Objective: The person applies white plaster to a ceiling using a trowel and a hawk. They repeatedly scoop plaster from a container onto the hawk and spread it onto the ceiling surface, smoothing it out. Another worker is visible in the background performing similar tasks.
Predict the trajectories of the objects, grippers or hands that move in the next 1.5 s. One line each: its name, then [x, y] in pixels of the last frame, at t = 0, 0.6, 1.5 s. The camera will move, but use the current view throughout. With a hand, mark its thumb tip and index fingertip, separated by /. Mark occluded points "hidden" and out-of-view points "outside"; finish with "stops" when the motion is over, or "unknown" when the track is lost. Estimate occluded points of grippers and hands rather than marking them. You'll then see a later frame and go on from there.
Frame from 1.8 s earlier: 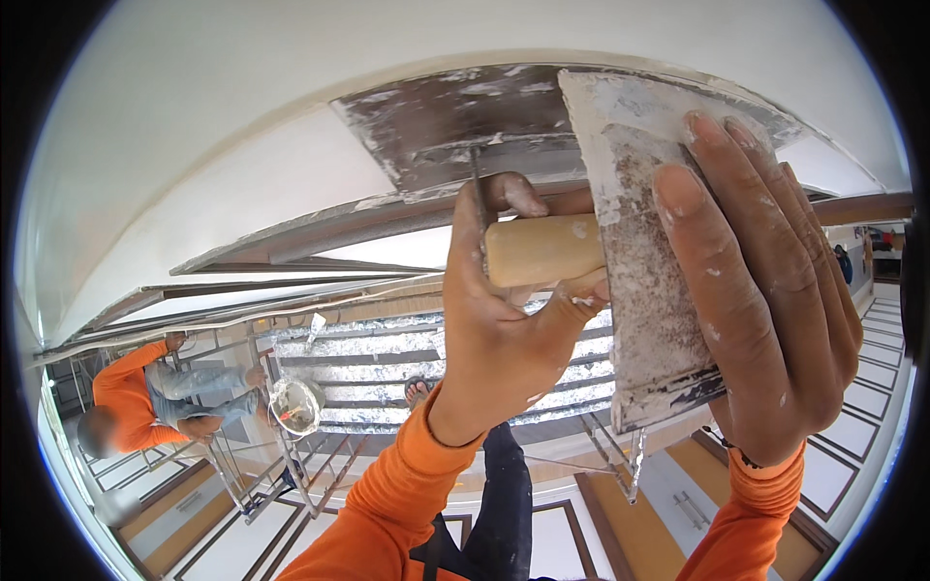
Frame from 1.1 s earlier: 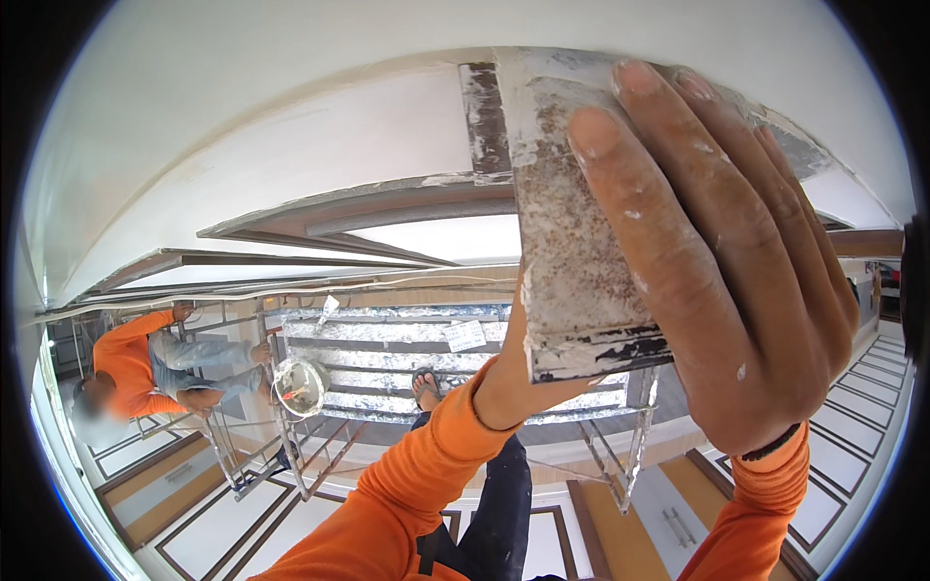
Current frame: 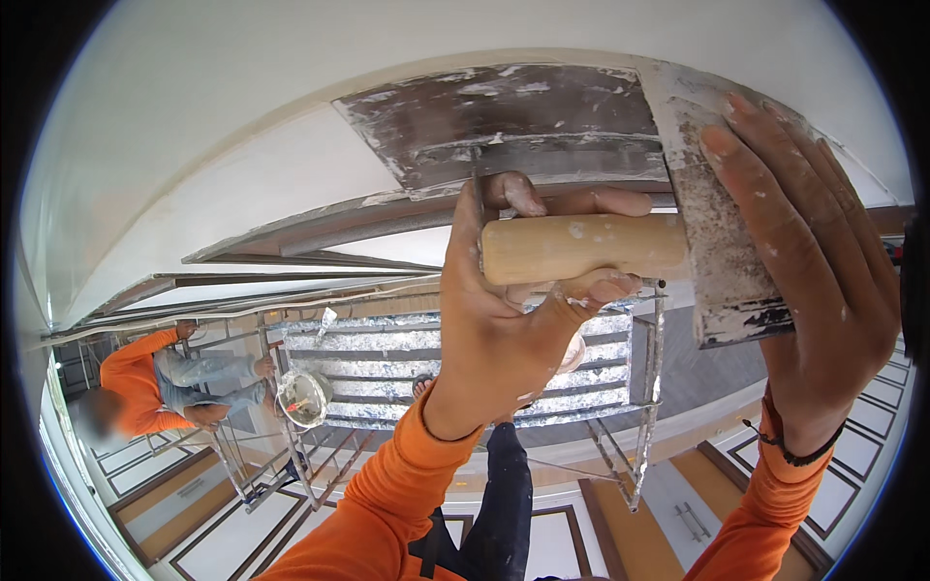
steel trowel with wooden handle: [538, 150] [572, 149] [595, 147]
plaster-covered flat metal scraper: [734, 203] [789, 214] [835, 241]
left hand: [618, 284]/[540, 214] [612, 272]/[618, 244] [602, 279]/[526, 178]
right hand: [762, 238]/[722, 154] [802, 247]/[787, 172] [825, 291]/[849, 256]

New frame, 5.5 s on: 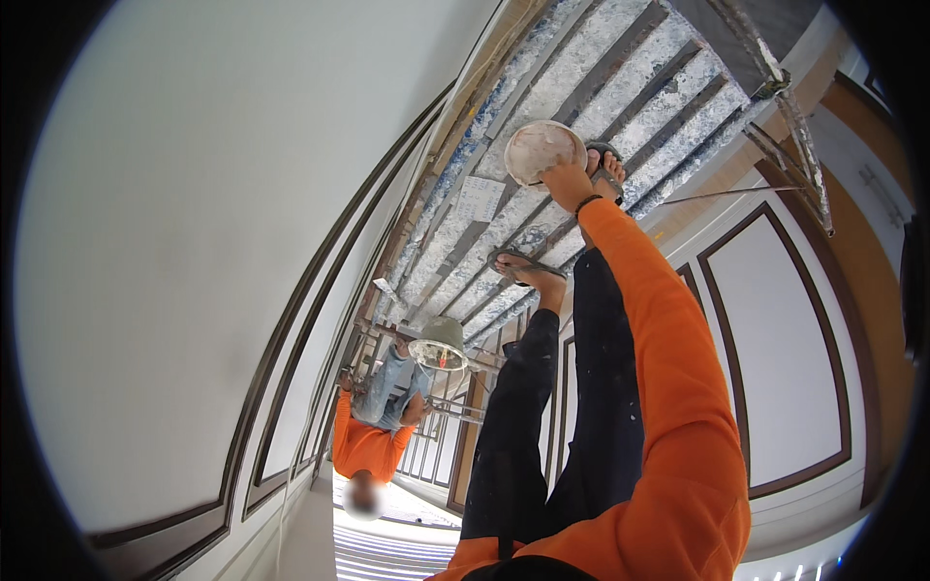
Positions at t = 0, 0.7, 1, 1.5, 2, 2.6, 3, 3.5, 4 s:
plaster-covered flat metal scraper: [552, 160] [539, 159] [546, 159] [542, 165] [582, 169] [597, 183] [596, 179] [606, 327] [653, 329]
right hand: [551, 182]/[550, 181] [544, 174]/[544, 169] [548, 177]/[551, 169] [545, 178]/[543, 170] [590, 166]/[587, 155] [603, 179]/[596, 164] [621, 177]/[608, 148] [628, 335]/[662, 261] [666, 312]/[687, 284]

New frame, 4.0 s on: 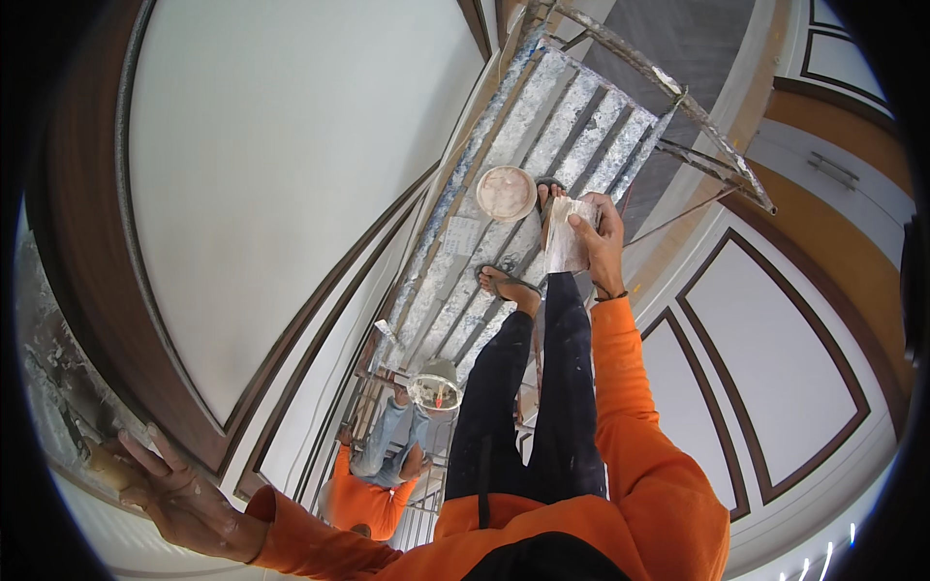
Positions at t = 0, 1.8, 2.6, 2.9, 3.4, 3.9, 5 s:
steel trowel with wooden handle: [70, 399] [73, 431] [75, 435] [76, 439] [77, 431] [61, 369] [81, 420]
plaster-covered flat metal scraper: [570, 235] [535, 240] [537, 242] [535, 236] [535, 238] [492, 201] hidden
left hand: [129, 491]/[102, 452] [134, 516]/[99, 465] [138, 521]/[102, 471] [137, 518]/[102, 472] [130, 508]/[101, 469] [131, 479]/[108, 429] [134, 479]/[116, 434]
right hand: [570, 217]/[582, 202] [532, 208]/[547, 218] [528, 206]/[549, 189] [530, 195]/[550, 183] [545, 204]/[547, 194] [531, 191]/[521, 147] unknown

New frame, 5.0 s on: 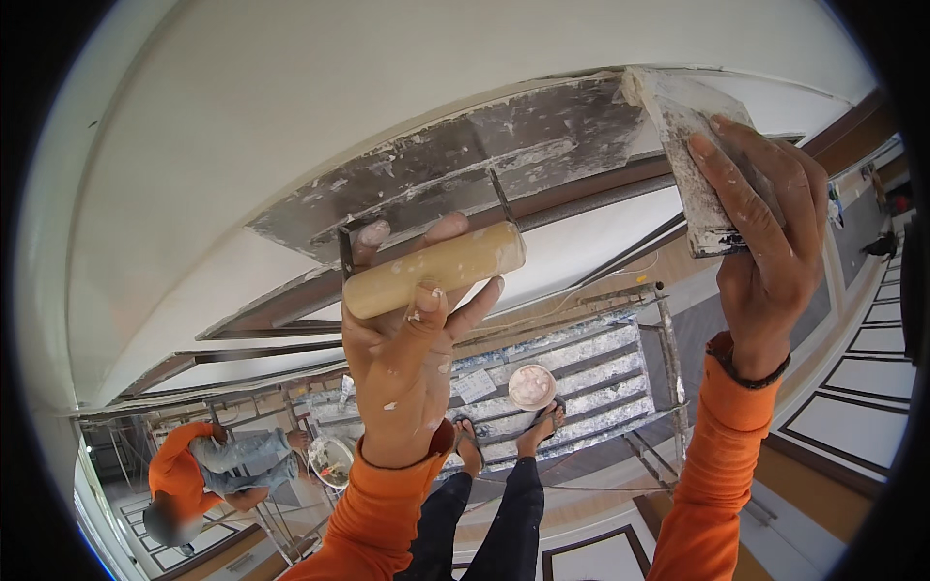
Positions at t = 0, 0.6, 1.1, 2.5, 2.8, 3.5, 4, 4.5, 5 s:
steel trowel with wooden handle: [443, 177] [449, 184] [452, 180] [449, 179] [455, 181] [471, 172] [444, 182] stops
plaster-covered flat metal scraper: [705, 160] [680, 153] [734, 193] [680, 181] [715, 221] [683, 247] [652, 177] [633, 157] [634, 207]
left hand: [431, 286]/[388, 222] [434, 289]/[390, 225] [437, 290]/[402, 227] [436, 297]/[392, 231] [431, 298]/[390, 233] [425, 296]/[379, 240] [421, 296]/[391, 236] [439, 298]/[389, 232] [444, 302]/[384, 237]
right hand: [745, 215]/[706, 146] [711, 194]/[675, 139] [752, 235]/[737, 170] [688, 224]/[677, 176] [705, 260]/[727, 233] [689, 287]/[707, 244] [635, 234]/[632, 189] [596, 199]/[599, 169] [607, 239]/[615, 208]

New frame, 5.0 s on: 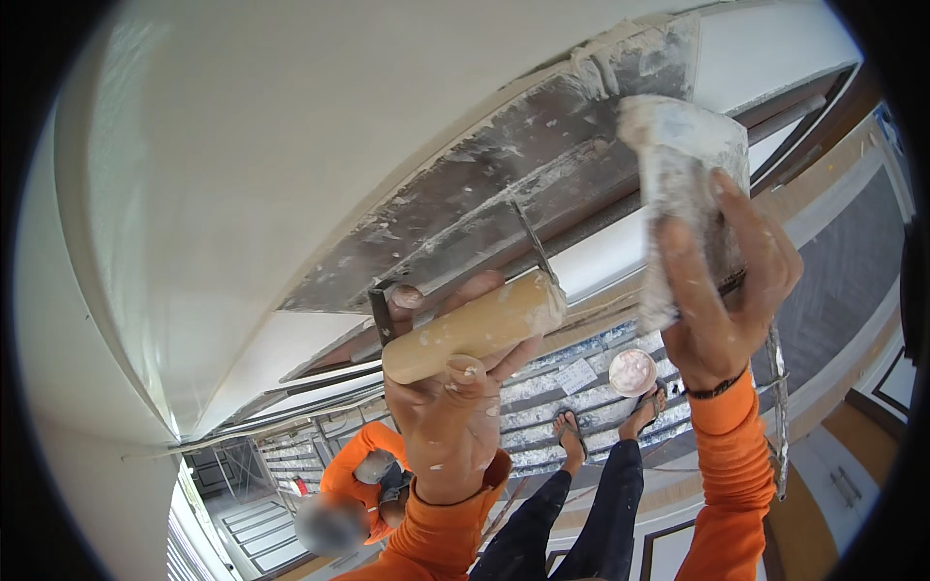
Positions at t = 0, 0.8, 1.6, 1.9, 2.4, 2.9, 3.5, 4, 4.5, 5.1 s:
plaster-covered flat metal scraper: [690, 203] [649, 205] [738, 166] [743, 143] [695, 157] [679, 175] [710, 179] [706, 159] [753, 212] [712, 180]
right hand: [667, 243]/[663, 217] [603, 279]/[620, 208] [745, 244]/[735, 154] [770, 215]/[722, 147] [714, 227]/[650, 158] [670, 239]/[604, 167] [722, 244]/[686, 185] [733, 228]/[679, 138] [776, 276]/[737, 171] [718, 250]/[673, 162]

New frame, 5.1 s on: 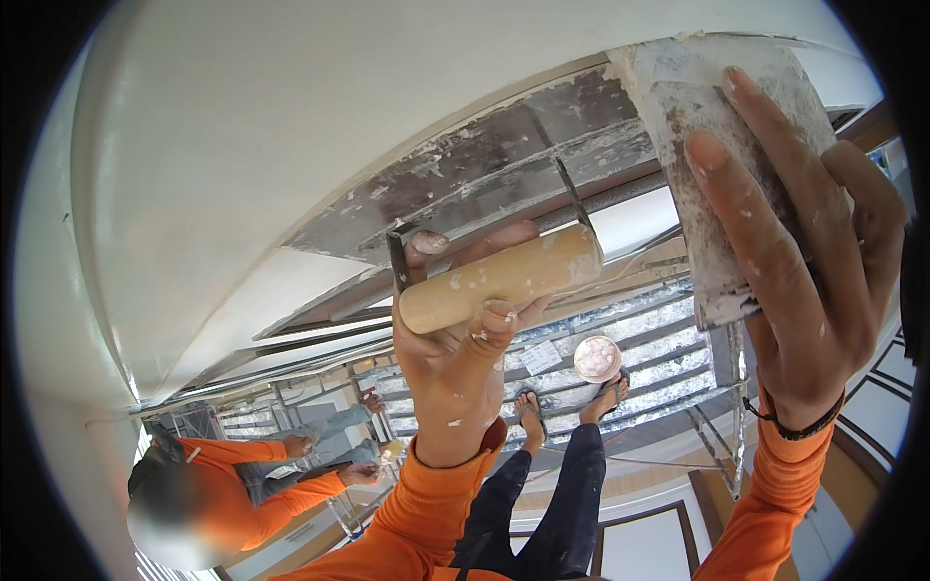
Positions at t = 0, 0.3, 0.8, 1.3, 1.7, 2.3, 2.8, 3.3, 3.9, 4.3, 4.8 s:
steel trowel with wooden handle: [491, 174] [486, 177] [487, 179] [486, 177] [483, 177] [481, 178] [470, 182] stops
plaster-covered flat metal scraper: [734, 171] [715, 149] [679, 128] [694, 190] [695, 153] [712, 158] [722, 148] [756, 129] [706, 161] [716, 149] [723, 116]
left hand: [503, 311]/[441, 230] [503, 315]/[438, 231] [497, 323]/[434, 231] [493, 319]/[433, 229] [499, 318]/[431, 232] [500, 312]/[440, 230] [499, 308]/[452, 235] [499, 305]/[460, 242] [506, 300]/[469, 240] stops
right hand: [727, 232]/[711, 149] [690, 195]/[690, 142] [634, 151]/[633, 116] [650, 227]/[648, 186] [679, 192]/[655, 123] [774, 185]/[676, 105] [818, 192]/[741, 108] [853, 214]/[799, 124] [759, 191]/[684, 110] [812, 166]/[684, 89] [844, 182]/[742, 100]

